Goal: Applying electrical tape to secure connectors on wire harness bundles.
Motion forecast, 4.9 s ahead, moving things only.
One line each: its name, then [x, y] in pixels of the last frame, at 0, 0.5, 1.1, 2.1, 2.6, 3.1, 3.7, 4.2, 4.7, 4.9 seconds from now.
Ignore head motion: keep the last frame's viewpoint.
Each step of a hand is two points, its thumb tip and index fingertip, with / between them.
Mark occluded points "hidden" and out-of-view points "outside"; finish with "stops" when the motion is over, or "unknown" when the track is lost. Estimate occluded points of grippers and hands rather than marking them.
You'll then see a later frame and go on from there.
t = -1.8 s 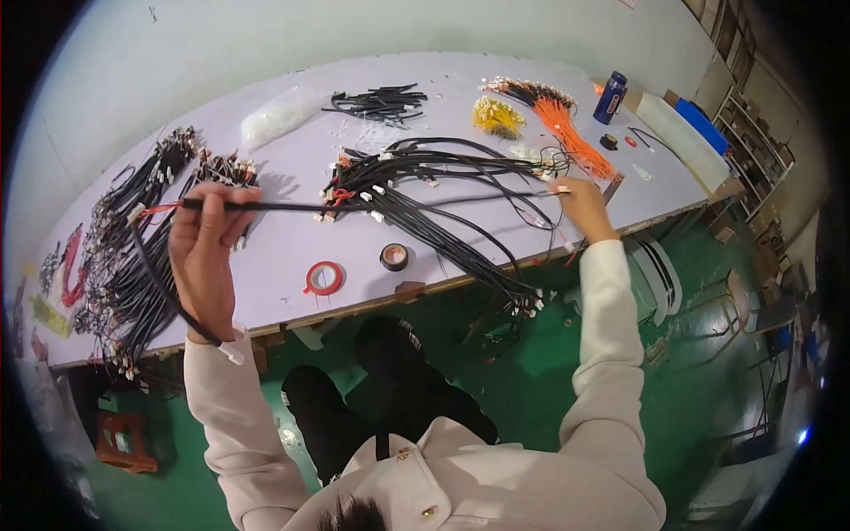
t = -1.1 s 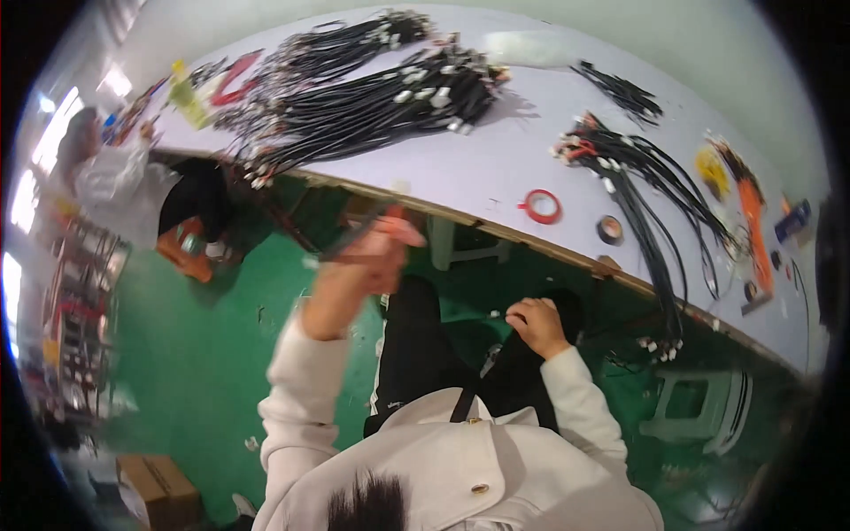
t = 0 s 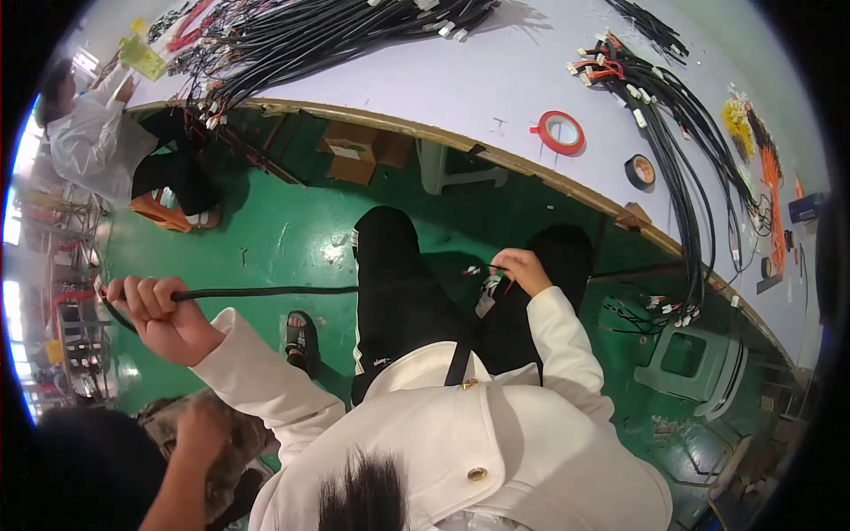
black wire harness with white connectors: [286, 291] [269, 300] [301, 270] [314, 274] [295, 271] [320, 250] [326, 234] [185, 228] [318, 254] [344, 251]
left hand: [111, 300]/[119, 306] [119, 305]/[128, 303] [175, 280]/[179, 256] [143, 289]/[157, 295] [154, 266]/[155, 263] [173, 257]/[178, 234] [164, 245]/[169, 242] [114, 271]/[122, 265] [112, 264]/[113, 267] [259, 214]/[279, 194]
right hand: [498, 257]/[491, 258] [442, 294]/[429, 283] [475, 268]/[472, 261] [491, 248]/[484, 250] [489, 258]/[487, 238] [498, 255]/[501, 254] [484, 255]/[487, 257] [476, 261]/[477, 262] [463, 246]/[461, 252] [471, 252]/[474, 251]

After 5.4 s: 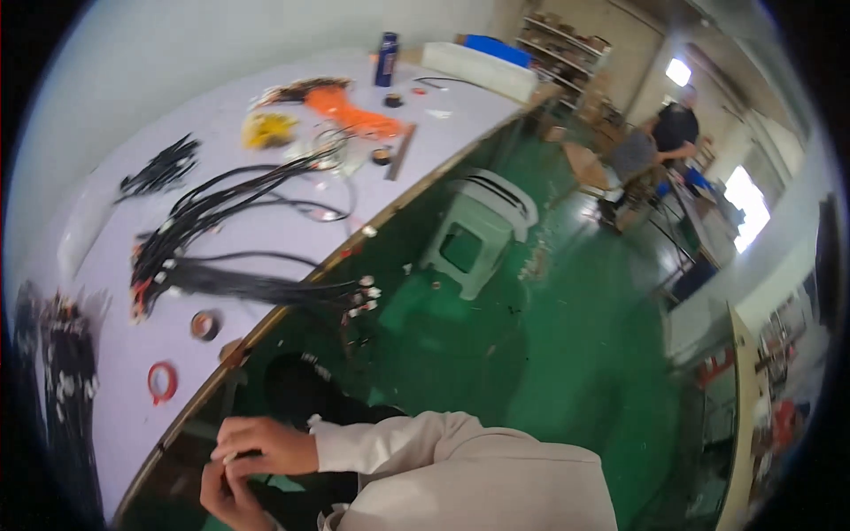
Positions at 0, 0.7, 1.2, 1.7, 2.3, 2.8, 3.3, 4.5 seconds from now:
black wire harness with white connectors: [234, 455] [233, 464] [255, 467] [251, 464] [251, 463] [258, 467] stops
left hand: [226, 463]/[231, 459] [234, 479]/[230, 468] [239, 478]/[244, 475] [247, 479]/[251, 478] [247, 481]/[254, 478] [266, 481]/[272, 468] [263, 483]/[268, 466] [269, 475]/[274, 466]
right hand: [235, 470]/[222, 456] [231, 468]/[236, 463] [248, 479]/[254, 468] [247, 478]/[252, 468] [246, 477]/[255, 471] [260, 462]/[264, 464] [256, 446]/[266, 460] [262, 452]/[261, 455]

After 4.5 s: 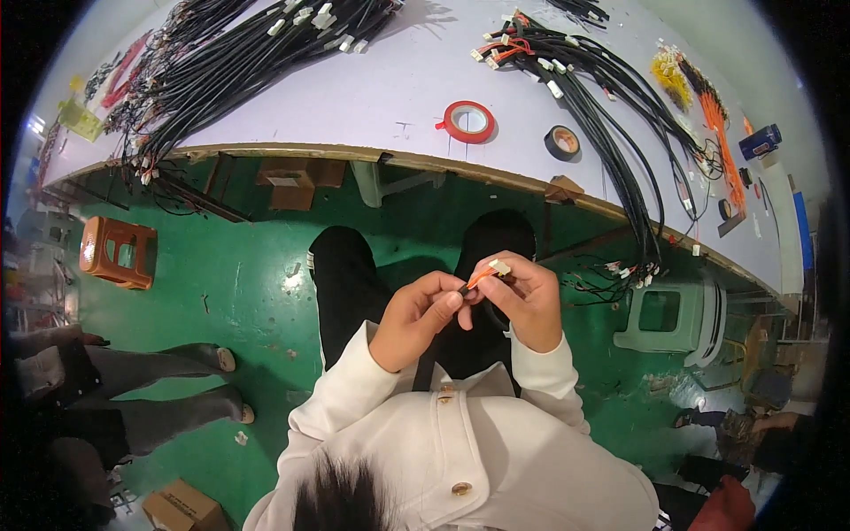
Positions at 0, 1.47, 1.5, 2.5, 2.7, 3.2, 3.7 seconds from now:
black wire harness with white connectors: [469, 285] [473, 280] [471, 281] [435, 265] [447, 275] [456, 306] [456, 305]
black electrical tape roll: [562, 143] [562, 143] [562, 143] [521, 242] [504, 264] [464, 309] [470, 314]
left hand: [459, 298]/[470, 295] [459, 295]/[472, 292] [458, 295]/[470, 292] [427, 271]/[438, 282] [438, 283]/[448, 294] [445, 314]/[452, 327] [445, 314]/[453, 326]
right hand: [487, 279]/[478, 277] [478, 276]/[481, 281] [476, 276]/[480, 282] [527, 248]/[503, 227] [487, 283]/[480, 285] [466, 320]/[437, 294] [475, 332]/[445, 299]

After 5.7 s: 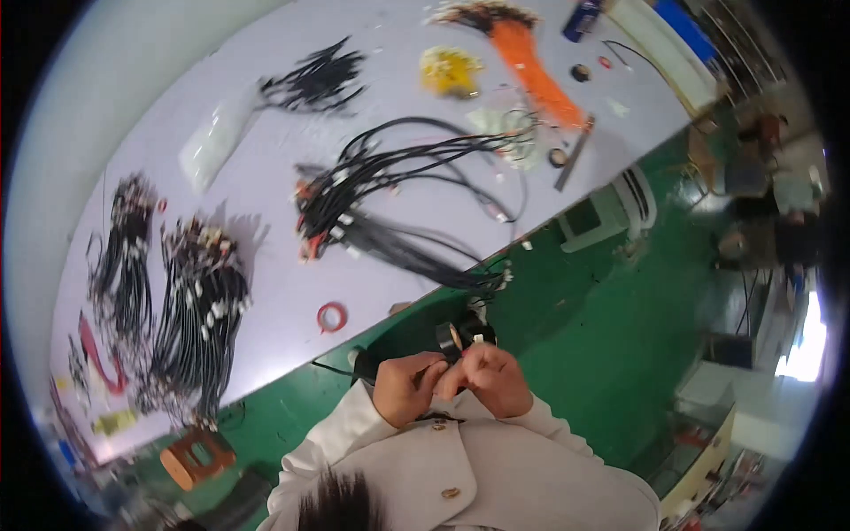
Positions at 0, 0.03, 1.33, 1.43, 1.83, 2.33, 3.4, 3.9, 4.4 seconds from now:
black wire harness with white connectors: [458, 357] [474, 353] [639, 168] [638, 158] [640, 124] [642, 107] [641, 133] [630, 325] [603, 461]
black electrical tape roll: [449, 339] [468, 334] hidden hidden [653, 128] [649, 118] [648, 137] [638, 309] [604, 450]
black wire harness with white connectors: [637, 54] [637, 54] [637, 54] [637, 54] [637, 54] [649, 65] [703, 60] [745, 186] [656, 501]
left hand: [443, 367]/[445, 360] [457, 359]/[459, 358] [637, 173]/[635, 171] [633, 165]/[632, 164] [639, 132]/[632, 131] [650, 109]/[650, 120] [645, 136]/[641, 137] [639, 334]/[624, 322] [613, 457]/[599, 455]
right hand: [478, 380]/[465, 377] [485, 381]/[475, 376] [650, 172]/[646, 163] [647, 160]/[642, 153] [654, 129]/[648, 124] [615, 49]/[614, 42] [702, 62]/[704, 54] unknown

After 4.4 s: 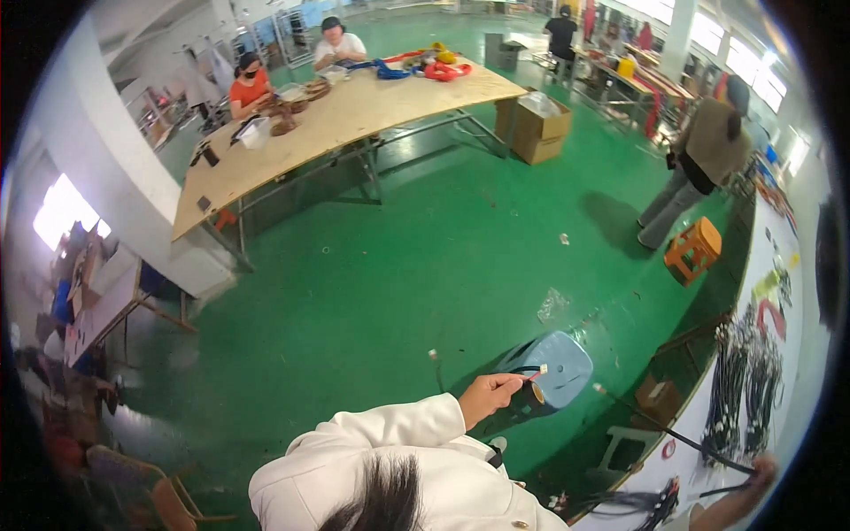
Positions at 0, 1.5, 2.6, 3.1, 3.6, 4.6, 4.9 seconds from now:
black wire harness with white connectors: [529, 377] [595, 374] [605, 384] [598, 389] [617, 399] [658, 416] [671, 440]
black electrical tape roll: [534, 394] [604, 388] [613, 398] [608, 405] [623, 415] [659, 430] [673, 453]
black wire harness with white connectors: [691, 443] [677, 403] [673, 410] [700, 422] [679, 464] stops
left hand: [519, 382]/[529, 382] [589, 381]/[593, 378] [601, 388]/[601, 386] [597, 393]/[595, 390] [616, 397]/[613, 397] [664, 409]/[665, 410] [667, 436]/[681, 427]
right hand: [767, 467]/[767, 457] [719, 396]/[714, 397] [722, 410]/[718, 407] [740, 424]/[733, 423] [693, 521]/[691, 521] [651, 426]/[653, 418] [665, 448]/[668, 440]

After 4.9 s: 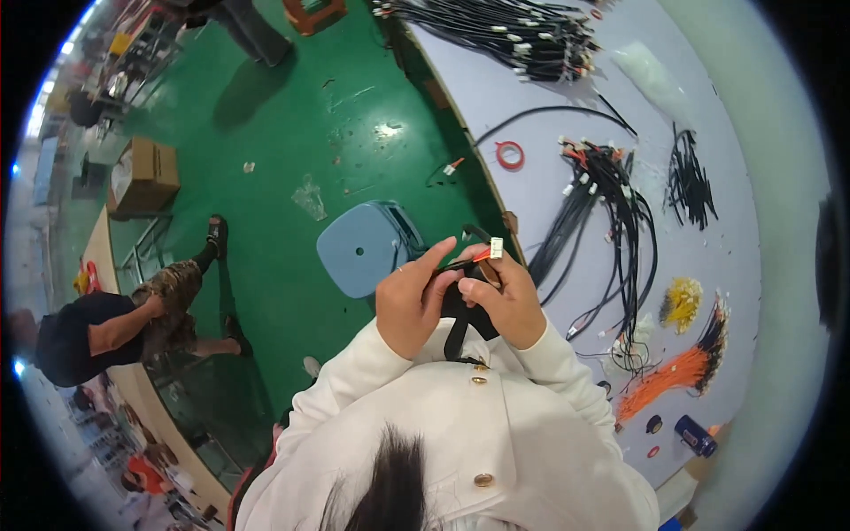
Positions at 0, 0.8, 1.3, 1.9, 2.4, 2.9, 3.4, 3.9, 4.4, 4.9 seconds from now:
black wire harness with white connectors: [462, 263] [475, 155] [473, 121] [388, 170] [400, 194] [410, 202] [411, 197] [419, 207] [422, 206] [420, 179]
black electrical tape roll: [486, 273] [524, 202] [535, 178] [545, 164] stops
left hand: [449, 272]/[447, 240] [473, 167]/[482, 174] [467, 117]/[461, 133] [388, 184]/[398, 192] [381, 183]/[387, 176] [403, 206]/[413, 202] [404, 199]/[413, 198] [411, 203]/[421, 207] [412, 209]/[424, 200] [410, 184]/[419, 175]
right hand: [467, 285]/[462, 258] [562, 199]/[552, 196] [531, 182]/[536, 174] [392, 175]/[400, 166] [415, 203]/[418, 196] [423, 204]/[422, 201] [423, 197]/[423, 198] [436, 207]/[436, 208] [444, 208]/[442, 211] [435, 186]/[439, 182]

